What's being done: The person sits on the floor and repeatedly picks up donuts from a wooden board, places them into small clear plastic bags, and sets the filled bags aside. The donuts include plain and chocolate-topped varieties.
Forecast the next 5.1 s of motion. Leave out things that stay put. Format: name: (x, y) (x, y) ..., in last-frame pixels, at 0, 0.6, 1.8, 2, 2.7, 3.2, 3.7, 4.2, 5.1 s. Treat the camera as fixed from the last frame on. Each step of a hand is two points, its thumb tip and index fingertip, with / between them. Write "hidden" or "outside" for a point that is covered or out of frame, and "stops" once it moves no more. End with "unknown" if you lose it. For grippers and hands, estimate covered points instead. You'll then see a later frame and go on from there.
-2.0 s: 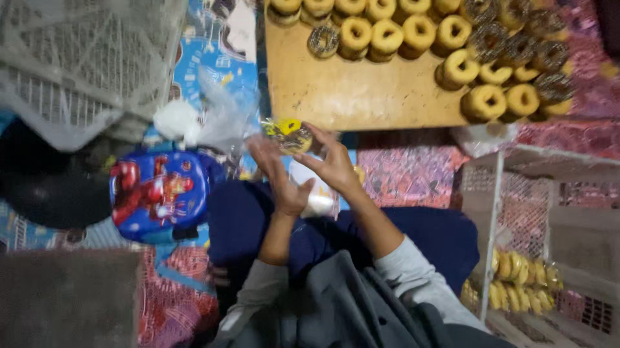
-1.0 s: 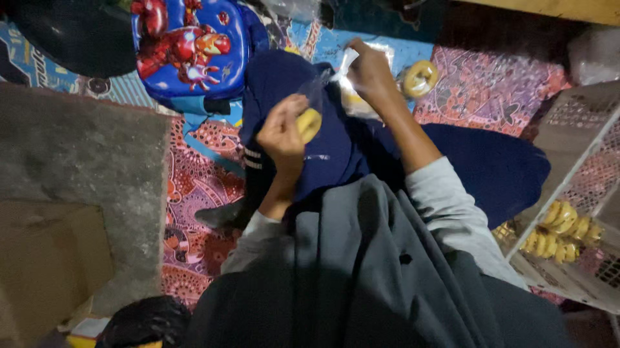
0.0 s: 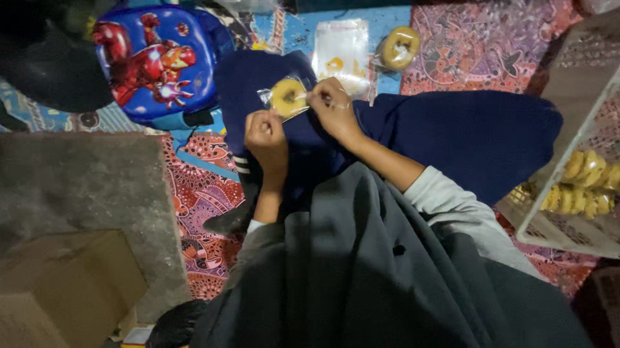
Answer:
chocolate sprinkle donut: (288, 97) (390, 49) hidden hidden hidden hidden hidden hidden hidden
small clear bag with yellow logo: (287, 97) (390, 49) hidden hidden hidden hidden hidden hidden hidden
chocolate sprinkle donut: outside outside outside outside outside outside outside outside (241, 88)
small clear bag with yellow logo: hidden hidden hidden (373, 51) outside outside outside outside (256, 75)
left hand: (273, 108)/(275, 113) (388, 49)/(375, 55) (343, 23)/(347, 13) (373, 40)/(379, 34) (403, 12)/outside outside outside outside (232, 69)/(236, 57)
right hand: (314, 89)/(316, 90) (402, 42)/(411, 27) (602, 114)/outside (499, 59)/(530, 27) outside outside outside outside (257, 83)/(258, 80)

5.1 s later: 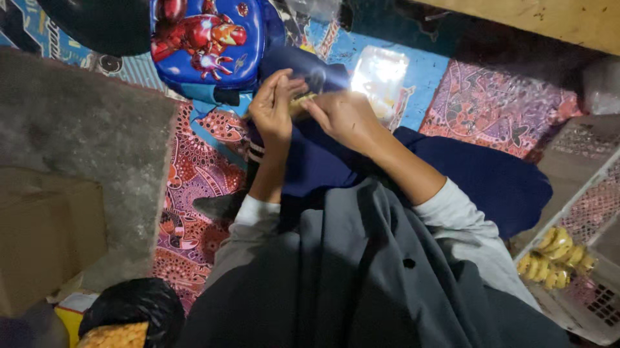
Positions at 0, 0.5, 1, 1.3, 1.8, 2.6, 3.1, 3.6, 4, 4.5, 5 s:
chocolate sprinkle donut: (302, 104) (315, 107) (308, 117) (303, 84) (405, 79) (414, 84) (420, 86) stops
small clear bag with yellow logo: (305, 94) (315, 93) (309, 108) (303, 84) (403, 79) (414, 84) (420, 86) stops
chocolate sprinkle donut: hidden hidden hidden hidden hidden hidden hidden outside outside (328, 57) (306, 123)
small clear bag with yellow logo: hidden hidden hidden hidden hidden (422, 57) outside outside outside (334, 60) (304, 113)
left hand: (283, 82)/(290, 73) (296, 88)/(303, 83) (279, 89)/(290, 84) (279, 92)/(283, 95) (379, 70)/(376, 57) (396, 39)/(400, 27) outside outside outside (334, 81)/(340, 72) (294, 98)/(297, 92)
right hand: (307, 102)/(309, 99) (330, 56)/(328, 34) (321, 93)/(311, 87) (333, 76)/(330, 82) (417, 70)/(416, 64) (427, 64)/(440, 42) outside outside (411, 0)/outside (348, 74)/(345, 59) (308, 104)/(301, 82)

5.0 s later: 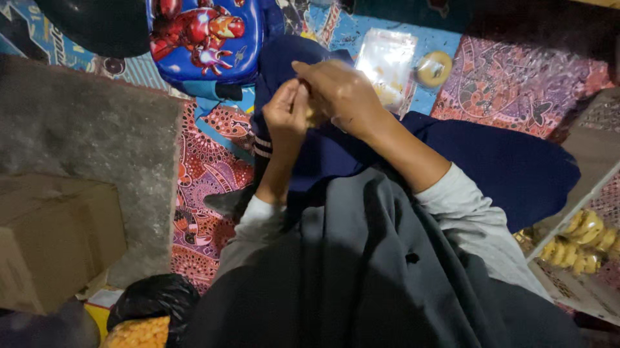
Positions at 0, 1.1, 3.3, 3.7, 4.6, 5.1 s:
chocolate sprinkle donut: (314, 112) (292, 68) (440, 73) stops
small clear bag with yellow logo: (312, 102) (292, 66) (440, 73) stops
chocolate sprinkle donut: hidden hidden outside outside (315, 104) (332, 84)
small clear bag with yellow logo: hidden hidden outside outside (315, 92) (332, 75)
left hand: (302, 88)/(305, 81) (268, 78)/(271, 81) outside outside (300, 71)/(305, 63) (311, 77)/(305, 64)
right hand: (316, 93)/(307, 70) (328, 65)/(327, 68) outside outside (320, 88)/(317, 74) (334, 98)/(331, 69)

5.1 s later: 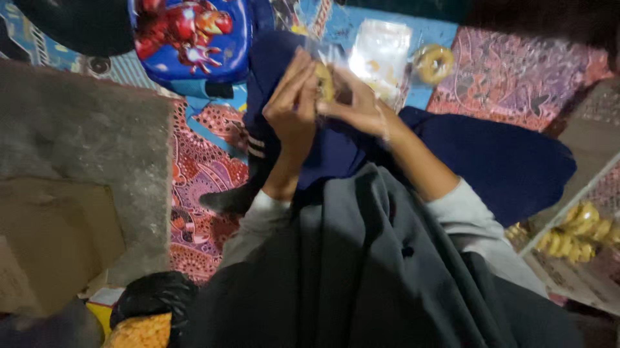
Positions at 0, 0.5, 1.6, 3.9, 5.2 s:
chocolate sprinkle donut: (433, 64) (433, 64) (494, 50) hidden hidden
small clear bag with yellow logo: (433, 64) (433, 64) (494, 50) hidden hidden
chocolate sprinkle donut: (324, 84) (312, 66) (473, 60) hidden hidden
small clear bag with yellow logo: (324, 74) (312, 63) (473, 60) hidden hidden
chocolate sprinkle donut: hidden hidden hidden outside (322, 103)
small clear bag with yellow logo: hidden hidden hidden outside (324, 84)
left hand: (301, 79)/(295, 65) (284, 82)/(288, 86) (448, 63)/(454, 60) outside (303, 77)/(307, 70)
right hand: (327, 98)/(324, 67) (345, 62)/(337, 59) (497, 67)/(498, 55) outside (325, 91)/(327, 83)

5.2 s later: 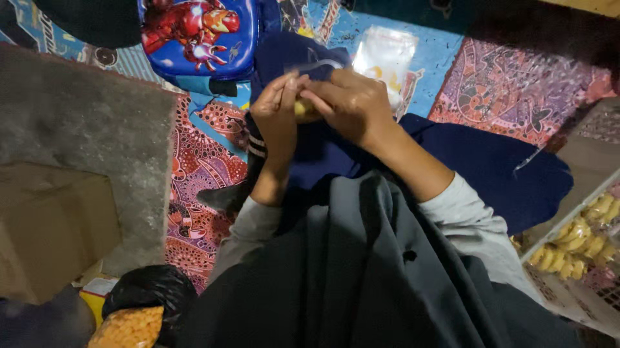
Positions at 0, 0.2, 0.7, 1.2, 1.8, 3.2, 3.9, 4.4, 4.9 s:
chocolate sprinkle donut: (304, 107) (309, 106) (311, 113) (317, 92) hidden (445, 45) stops
small clear bag with yellow logo: (306, 89) (308, 101) (309, 101) (316, 89) hidden (445, 45) stops
chocolate sprinkle donut: hidden hidden hidden hidden hidden outside outside (317, 98) (313, 82)
small clear bag with yellow logo: hidden hidden hidden hidden (394, 63) outside outside (320, 83) (312, 68)
left hand: (291, 79)/(295, 71) (299, 85)/(301, 73) (272, 84)/(283, 75) (294, 87)/(293, 98) (384, 48)/(393, 41) outside (411, 48)/outside (302, 64)/(311, 63) (292, 63)/(299, 51)
right hand: (310, 95)/(312, 86) (316, 76)/(312, 56) (319, 86)/(308, 80) (337, 84)/(338, 87) (432, 32)/(460, 16) outside (403, 16)/outside (323, 87)/(328, 81) (331, 87)/(328, 60)

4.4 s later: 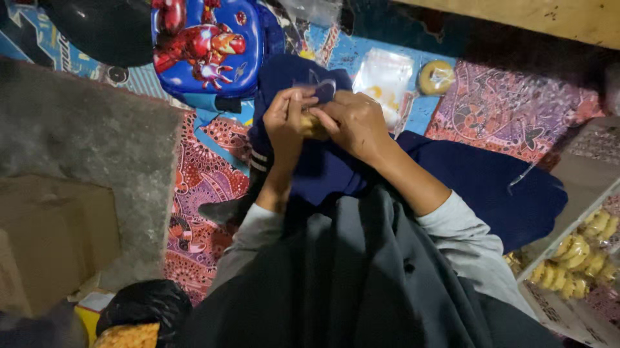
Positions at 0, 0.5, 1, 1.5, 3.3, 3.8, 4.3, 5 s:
chocolate sprinkle donut: (311, 124) (307, 110) (314, 89) (370, 90) (442, 66) stops
small clear bag with yellow logo: (314, 110) (307, 96) (314, 85) (369, 90) (442, 66) stops
chocolate sprinkle donut: hidden hidden hidden hidden hidden outside (312, 107) (316, 95)
small clear bag with yellow logo: hidden hidden hidden hidden outside outside (313, 96) (316, 84)
left hand: (297, 91)/(307, 90) (287, 92)/(294, 80) (284, 95)/(291, 99) (354, 102)/(353, 98) outside outside (294, 83)/(299, 77) (287, 90)/(287, 78)
right hand: (317, 113)/(321, 108) (325, 113)/(322, 88) (333, 79)/(326, 84) (378, 85)/(386, 73) unknown

